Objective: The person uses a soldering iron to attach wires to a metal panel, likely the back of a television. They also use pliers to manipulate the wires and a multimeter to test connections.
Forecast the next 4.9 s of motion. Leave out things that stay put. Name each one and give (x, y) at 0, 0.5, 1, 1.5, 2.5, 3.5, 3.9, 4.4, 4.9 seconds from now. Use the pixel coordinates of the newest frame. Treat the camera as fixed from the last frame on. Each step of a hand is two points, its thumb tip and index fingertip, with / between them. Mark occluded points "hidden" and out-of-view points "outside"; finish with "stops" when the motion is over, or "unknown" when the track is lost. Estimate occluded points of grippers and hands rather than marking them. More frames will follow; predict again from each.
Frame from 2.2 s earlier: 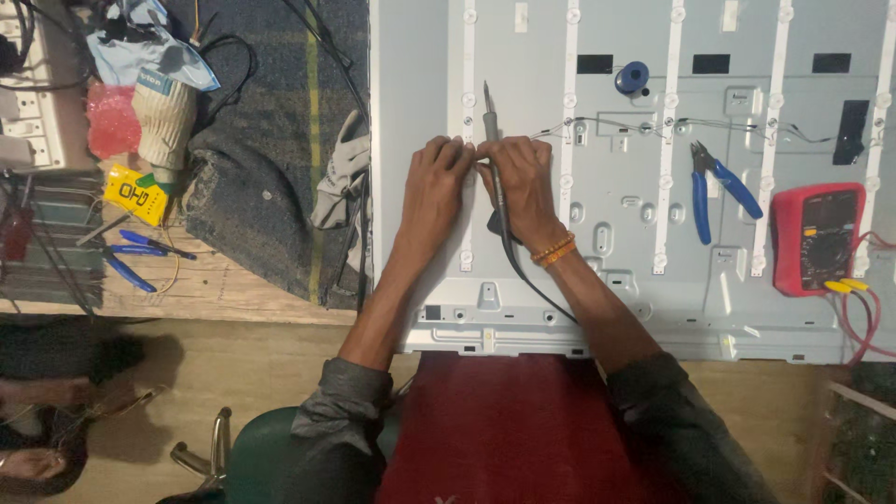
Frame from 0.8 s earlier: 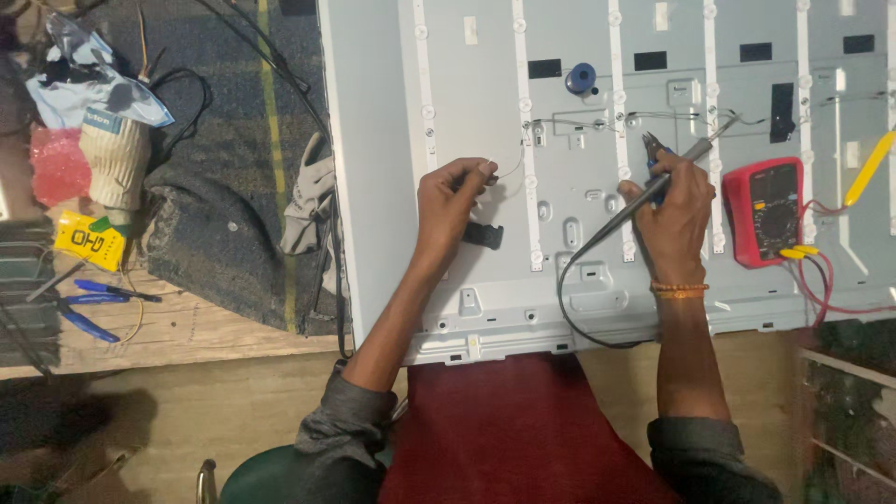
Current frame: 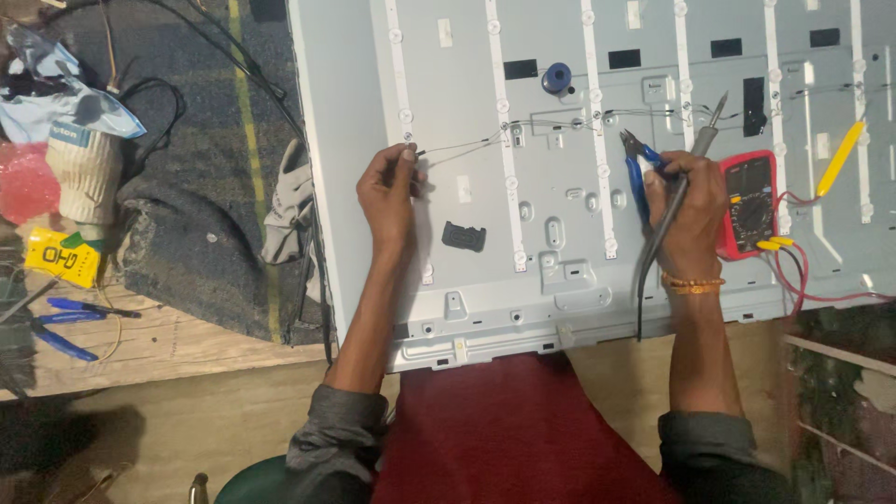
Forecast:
grey soldering iron: (696, 154) (666, 153) (673, 157) (550, 158) (539, 165) (610, 164) (598, 146) (552, 119) (554, 133)
blue-handled cutting pliers: (643, 168) (634, 165) (630, 172) (515, 184) (509, 184) (576, 183) (562, 168) (602, 189) (602, 189)
thin wire leads: (459, 148) (458, 148) (476, 162) (495, 153) stops
left hand: (409, 152)/(416, 149) (409, 145)/(417, 140) (445, 157)/(452, 150) (480, 170)/(484, 161) (480, 170)/(483, 163) (467, 161)/(471, 151) (485, 166)/(470, 129) (489, 172)/(473, 133) (497, 174)/(497, 168)
right hand: (645, 177)/(669, 176) (614, 198)/(648, 171) (621, 185)/(650, 180) (511, 196)/(535, 184) (509, 194)/(527, 190) (565, 202)/(584, 188) (548, 178)/(569, 171) (508, 160)/(531, 158) (512, 161)/(535, 159)

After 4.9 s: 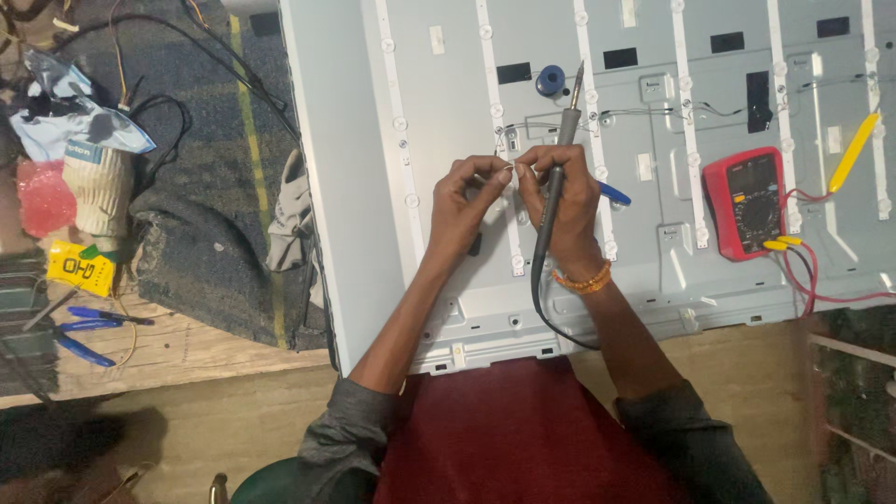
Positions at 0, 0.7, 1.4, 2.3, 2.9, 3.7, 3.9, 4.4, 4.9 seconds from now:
grey soldering iron: (564, 137) (565, 141) (560, 171) (539, 207) (537, 205) (546, 203) (564, 160) (548, 154) (576, 145)
thin wire leads: (505, 160) (500, 153) (490, 147) (495, 144) (495, 142) (495, 144) stops
right hand: (521, 164)/(544, 163) (516, 173)/(538, 169) (550, 192)/(551, 171) (530, 218)/(544, 204) (530, 217)/(544, 204) (536, 209)/(549, 196) (542, 183)/(546, 170) (526, 176)/(534, 167) (564, 156)/(562, 144)

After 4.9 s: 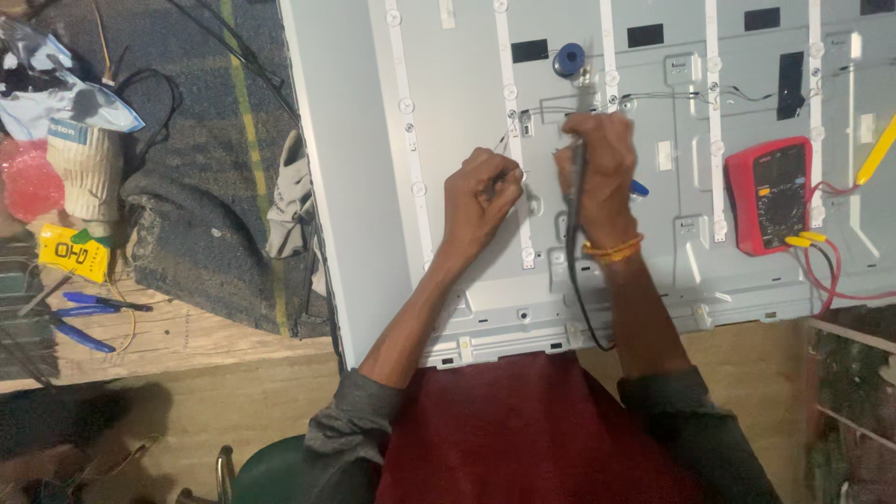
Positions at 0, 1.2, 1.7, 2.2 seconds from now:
grey soldering iron: (580, 137) (581, 223) (555, 145) (551, 143)
left hand: (517, 174)/(514, 171) (493, 157)/(491, 151) (506, 169)/(504, 161) (504, 165)/(503, 164)
right hand: (568, 149)/(566, 136) (570, 235)/(572, 234) (529, 170)/(542, 158) (533, 166)/(538, 157)

